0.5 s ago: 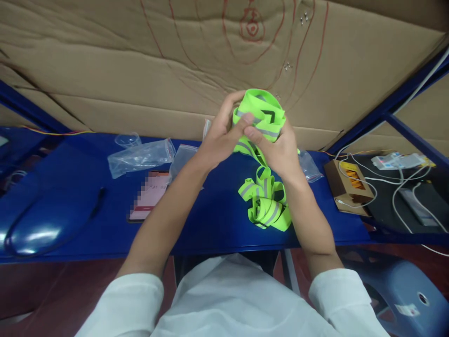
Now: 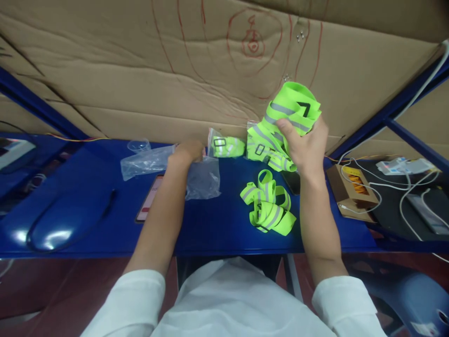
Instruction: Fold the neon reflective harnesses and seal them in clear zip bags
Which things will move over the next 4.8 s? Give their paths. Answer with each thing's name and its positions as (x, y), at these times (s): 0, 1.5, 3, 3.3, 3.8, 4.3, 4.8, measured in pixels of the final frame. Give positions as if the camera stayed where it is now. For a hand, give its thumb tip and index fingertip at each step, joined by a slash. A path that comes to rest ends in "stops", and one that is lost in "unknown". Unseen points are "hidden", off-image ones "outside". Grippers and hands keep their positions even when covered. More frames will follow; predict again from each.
neon reflective harness: (293, 112) (273, 169) (272, 164) (269, 168) (261, 168) (256, 165) (255, 156)
clear zip bag: (202, 176) (226, 153) (224, 143) (223, 153) (218, 156) (217, 154) (212, 152)
left hand: (212, 156)/(204, 156) (252, 170)/(257, 160) (261, 168)/(276, 140) (257, 174)/(269, 146) (255, 178)/(261, 149) (253, 173)/(262, 140) (251, 166)/(258, 139)
right hand: (276, 118)/(286, 103) (273, 177)/(265, 171) (262, 171)/(264, 155) (261, 163)/(254, 159) (254, 162)/(255, 161) (251, 153)/(254, 146) (247, 157)/(252, 139)

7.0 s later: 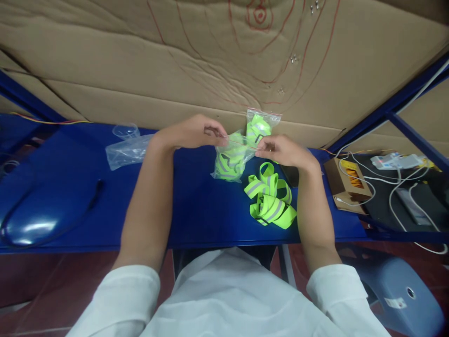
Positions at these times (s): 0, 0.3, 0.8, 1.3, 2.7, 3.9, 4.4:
clear zip bag: (232, 156) (234, 157) (234, 163) (232, 166) (239, 157) stops
left hand: (229, 145)/(227, 143) (233, 146)/(222, 143) (244, 151)/(241, 151) (245, 150)/(244, 151) (231, 141)/(230, 145) (236, 143)/(240, 143) (239, 142)/(242, 144)
right hand: (254, 155)/(258, 155) (258, 154)/(263, 155) (252, 156)/(254, 153) (249, 155)/(253, 154) (261, 147)/(260, 149) (251, 149)/(253, 149) (256, 148)/(255, 148)

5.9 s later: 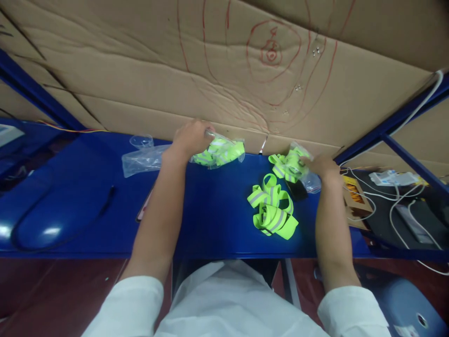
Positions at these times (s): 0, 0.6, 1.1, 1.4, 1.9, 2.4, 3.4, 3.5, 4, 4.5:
neon reflective harness: (214, 153) (229, 152) (248, 156) (261, 155) (260, 171) (263, 174) (317, 162) (318, 164) (286, 165) (269, 164)
clear zip bag: (213, 151) (230, 151) (250, 153) (261, 153) (261, 168) (263, 172) (325, 158) (325, 160) (288, 163) (271, 160)
neon reflective harness: (272, 209) (272, 209) (272, 209) (272, 209) (272, 209) (272, 209) (259, 188) (258, 186) (249, 212) (245, 211)
left hand: (212, 137)/(215, 134) (232, 136)/(234, 140) (245, 141)/(248, 144) (253, 142)/(255, 146) (251, 163)/(253, 166) (254, 164)/(254, 167) (265, 214)/(271, 205) (264, 213)/(268, 203) (251, 249)/(254, 236) (249, 241)/(247, 219)
right hand: (297, 150)/(305, 159) (242, 159)/(255, 168) unknown

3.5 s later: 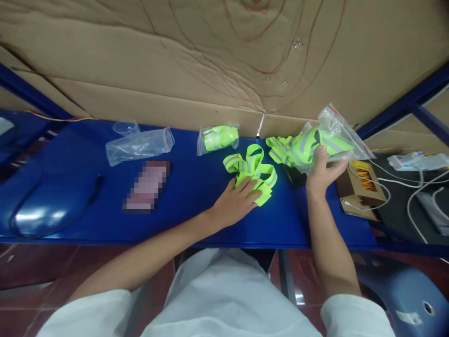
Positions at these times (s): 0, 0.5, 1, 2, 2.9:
neon reflective harness: (319, 147) (280, 149) (263, 148) (258, 146) (258, 146)
clear zip bag: (328, 141) (283, 146) (265, 144) (258, 144) (258, 144)
neon reflective harness: (251, 174) (239, 199) (237, 196) (230, 170) (227, 168)
left hand: (256, 203)/(261, 193) (239, 240)/(243, 227) (239, 231)/(236, 209) (231, 204)/(235, 181) (225, 184)/(234, 181)
right hand: (320, 148)/(339, 140) (276, 153)/(284, 150) (262, 153)/(268, 167) (251, 175)/(246, 162) (242, 185)/(236, 186)

